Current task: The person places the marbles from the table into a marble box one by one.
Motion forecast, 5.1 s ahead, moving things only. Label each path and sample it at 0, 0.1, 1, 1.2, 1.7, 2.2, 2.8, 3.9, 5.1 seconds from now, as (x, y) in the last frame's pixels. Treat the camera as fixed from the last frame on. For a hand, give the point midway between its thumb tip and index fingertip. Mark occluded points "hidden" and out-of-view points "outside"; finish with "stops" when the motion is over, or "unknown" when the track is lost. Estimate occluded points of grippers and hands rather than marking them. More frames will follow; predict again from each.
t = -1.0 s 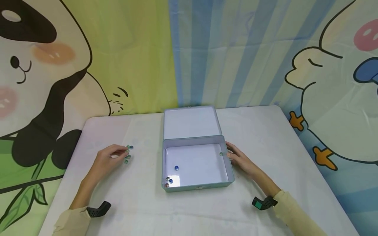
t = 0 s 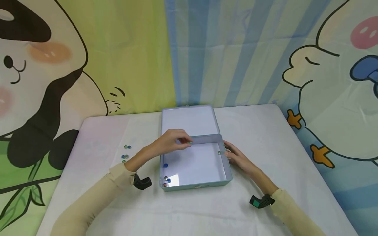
green glass marble: (191, 143) (197, 144) hidden hidden hidden (167, 173) stops
light blue glass marble: (123, 157) (123, 157) (123, 157) (123, 157) (123, 157) (123, 157) hidden (124, 155) (156, 147)
left hand: (189, 146) (195, 147) (216, 159) (219, 162) (219, 163) (218, 161) (150, 134) (119, 156) (154, 150)

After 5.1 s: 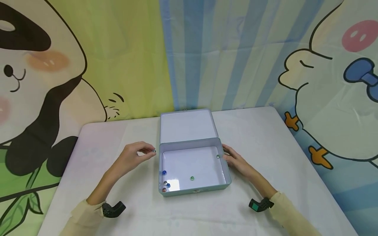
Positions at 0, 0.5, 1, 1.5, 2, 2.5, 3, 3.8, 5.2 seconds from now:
light blue glass marble: (155, 151) (185, 157) hidden hidden hidden (173, 171) stops
green glass marble: (125, 152) (125, 152) (125, 152) (125, 152) (125, 152) (125, 152) (125, 152) (125, 152) (138, 137)
left hand: (153, 154) (183, 160) (204, 161) (220, 173) (220, 172) (195, 146) (121, 146) (120, 152) (136, 139)

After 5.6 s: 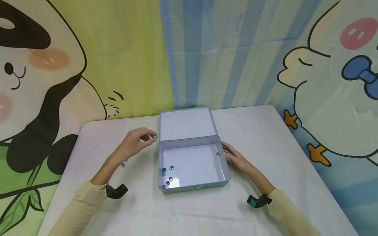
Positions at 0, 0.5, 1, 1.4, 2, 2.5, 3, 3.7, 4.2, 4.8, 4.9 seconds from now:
green glass marble: (155, 137) (183, 148) (203, 168) (204, 165) (206, 159) (208, 153) stops
teal glass marble: (126, 159) (126, 159) (126, 159) (126, 159) (126, 159) (126, 159) (126, 159) (127, 157) (128, 155) (145, 144) (148, 144)
left hand: (153, 140) (181, 151) (201, 172) (206, 163) (209, 156) (202, 150) (148, 134) (123, 159) (125, 156) (142, 145) (146, 144)

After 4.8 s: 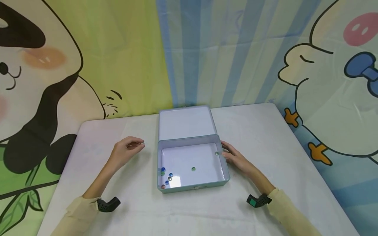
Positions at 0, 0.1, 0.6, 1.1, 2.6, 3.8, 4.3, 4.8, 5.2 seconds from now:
teal glass marble: (144, 144) (147, 144) (161, 143) (174, 143) (218, 171) stops
green glass marble: (122, 164) (122, 164) (122, 164) (122, 164) (122, 164) (122, 164) (123, 163) (133, 150) (157, 150)
left hand: (141, 145) (145, 144) (160, 145) (173, 147) (216, 173) (120, 157) (121, 165) (131, 154) (155, 152)

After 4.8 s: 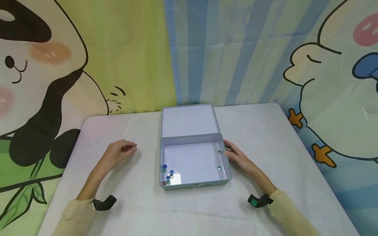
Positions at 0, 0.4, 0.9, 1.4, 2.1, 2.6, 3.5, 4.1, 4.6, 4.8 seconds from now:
green glass marble: (136, 147) (159, 148) (198, 150) (216, 159) (219, 162) (177, 182) stops
blue glass marble: (130, 146) (130, 146) (130, 146) (130, 146) (130, 146) (129, 145) (129, 145) (133, 141) (152, 135) (161, 140)
left hand: (134, 150) (158, 150) (197, 152) (214, 160) (217, 164) (188, 137) (127, 147) (131, 144) (150, 138) (158, 143)

